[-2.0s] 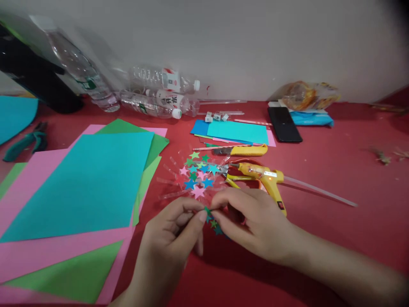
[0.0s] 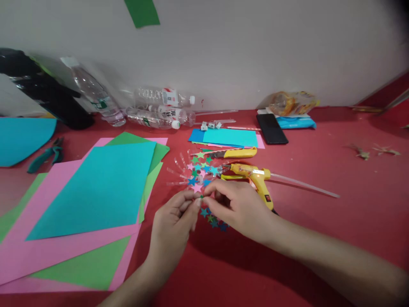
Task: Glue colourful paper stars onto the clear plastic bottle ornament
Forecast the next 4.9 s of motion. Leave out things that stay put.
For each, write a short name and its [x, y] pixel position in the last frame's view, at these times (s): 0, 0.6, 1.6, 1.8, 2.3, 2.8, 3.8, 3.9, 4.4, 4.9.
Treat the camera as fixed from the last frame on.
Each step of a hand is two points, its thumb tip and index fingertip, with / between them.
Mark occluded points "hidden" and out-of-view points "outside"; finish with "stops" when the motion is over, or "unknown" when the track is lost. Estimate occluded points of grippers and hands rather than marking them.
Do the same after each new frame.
clear plastic bottle ornament with stars: [199, 173] [200, 175] [201, 174] [201, 173] [198, 170] [193, 167] stops
green paper star: [202, 196] [202, 199] [202, 198] [202, 198] [202, 190] [197, 174] [197, 174] [197, 174] [197, 174] [194, 182]
left hand: [199, 199]/[201, 202] [200, 200]/[202, 204] [201, 201]/[203, 202] [201, 199]/[202, 200] [196, 197]/[196, 192] [191, 193]/[192, 192] [185, 194]/[187, 179] stops
right hand: [206, 199]/[206, 201] [206, 199]/[207, 204] [208, 199]/[207, 201] [208, 200]/[209, 204] [210, 193]/[206, 192] [214, 187]/[209, 183] [217, 199]/[217, 203] [217, 198]/[217, 203] [207, 197]/[200, 179] [208, 197]/[200, 181]

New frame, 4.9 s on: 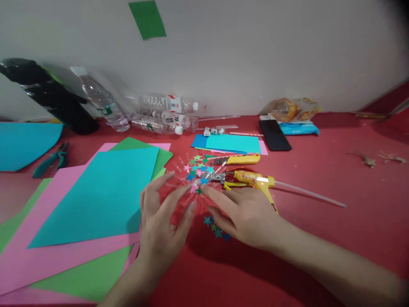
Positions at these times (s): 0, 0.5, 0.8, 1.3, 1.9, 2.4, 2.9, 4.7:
clear plastic bottle ornament with stars: [198, 177] [198, 176] [198, 176] [198, 177] [198, 179] [198, 179] [198, 179] [187, 189]
green paper star: [199, 191] [200, 186] [200, 186] [200, 186] [200, 186] [200, 186] [200, 186] [191, 203]
left hand: [190, 201]/[191, 187] [186, 200]/[187, 185] [185, 198]/[181, 179] [190, 204]/[182, 177] [187, 211]/[192, 204] [173, 198]/[172, 188] [193, 208]/[199, 198] [198, 199]/[195, 198]
right hand: [213, 207]/[205, 189] [222, 195]/[217, 188] [221, 196]/[220, 197] [222, 196]/[223, 198] [224, 190]/[216, 189] [218, 191]/[210, 189] [217, 189]/[208, 184] [215, 198]/[211, 203]

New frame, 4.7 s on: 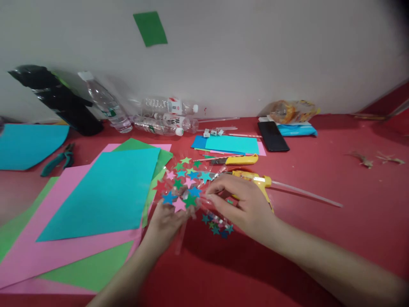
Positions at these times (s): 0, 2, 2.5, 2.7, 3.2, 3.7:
clear plastic bottle ornament with stars: [187, 188] [182, 191] [188, 196] [191, 198] [189, 195] [186, 188]
green paper star: [190, 201] [180, 212] [184, 218] [186, 221] [182, 217] [180, 208]
left hand: [197, 197]/[194, 196] [182, 203]/[177, 191] unknown
right hand: [212, 196]/[209, 200] [222, 204]/[211, 198] [215, 203]/[213, 206] [214, 202]/[216, 208] [215, 204]/[215, 203] [229, 194]/[214, 193]

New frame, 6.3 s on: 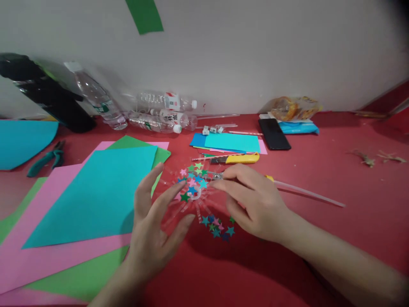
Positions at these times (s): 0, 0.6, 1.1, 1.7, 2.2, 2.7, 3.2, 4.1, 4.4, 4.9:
small green paper star: hidden hidden hidden hidden hidden [232, 222] [232, 225] [230, 229] [232, 232] [234, 234]
left hand: [189, 208]/[187, 182] [167, 206]/[169, 206] [220, 252]/[235, 250] [227, 247]/[237, 245] [227, 247]/[233, 248] [228, 226]/[227, 224] [227, 230]/[222, 238] [234, 231]/[233, 243] [233, 234]/[230, 250] [232, 233]/[231, 247]
right hand: [229, 194]/[212, 186] [255, 190]/[245, 192] [247, 204]/[245, 207] [237, 219]/[239, 222] [235, 216]/[236, 222] [238, 216]/[238, 224] [237, 211]/[239, 220] [240, 232]/[235, 232] [239, 226]/[240, 235] [239, 241]/[235, 239]

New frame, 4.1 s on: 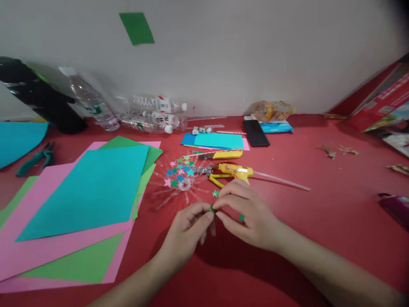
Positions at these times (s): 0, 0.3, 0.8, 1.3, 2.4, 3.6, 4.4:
small green paper star: [212, 209] [215, 211] [216, 213] [214, 216] [182, 191] [185, 196] [185, 196]
yellow hot glue gun: [237, 171] [237, 171] [237, 171] [237, 171] [251, 183] [243, 203] [242, 202]
left hand: [215, 211]/[215, 222] [215, 213]/[213, 227] [214, 212]/[214, 225] [213, 218]/[214, 232] [181, 195]/[184, 204] [183, 201]/[189, 210] [183, 201]/[188, 213]
right hand: [220, 209]/[216, 210] [220, 206]/[220, 213] [219, 217]/[217, 217] [219, 211]/[221, 218] [241, 200]/[237, 200] [227, 217]/[229, 210] [227, 216]/[226, 210]

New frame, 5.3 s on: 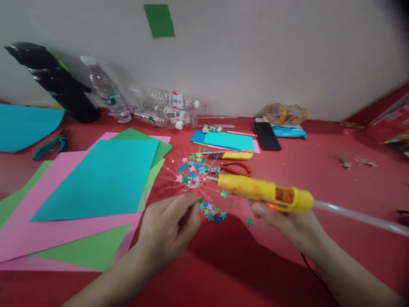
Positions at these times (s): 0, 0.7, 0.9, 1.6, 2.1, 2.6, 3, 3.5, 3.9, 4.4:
small green paper star: [201, 200] [204, 197] [205, 199] [205, 203] [212, 184] [205, 191] [206, 193] [204, 193] [203, 191] [202, 190]
yellow hot glue gun: [268, 194] [246, 174] [233, 167] stops
left hand: [194, 205]/[200, 208] [203, 201]/[202, 211] [205, 202]/[204, 211] [207, 202]/[204, 218] [193, 203]/[194, 188] [198, 206]/[201, 190] [200, 209]/[201, 193] stops
right hand: [252, 200]/[243, 194] [243, 179]/[257, 196] [240, 182]/[250, 191] [219, 215]/[209, 211] [216, 183]/[216, 188] [210, 190]/[211, 196] [211, 191]/[210, 198] [209, 191]/[208, 194] [208, 189]/[207, 193] [207, 188]/[207, 191]

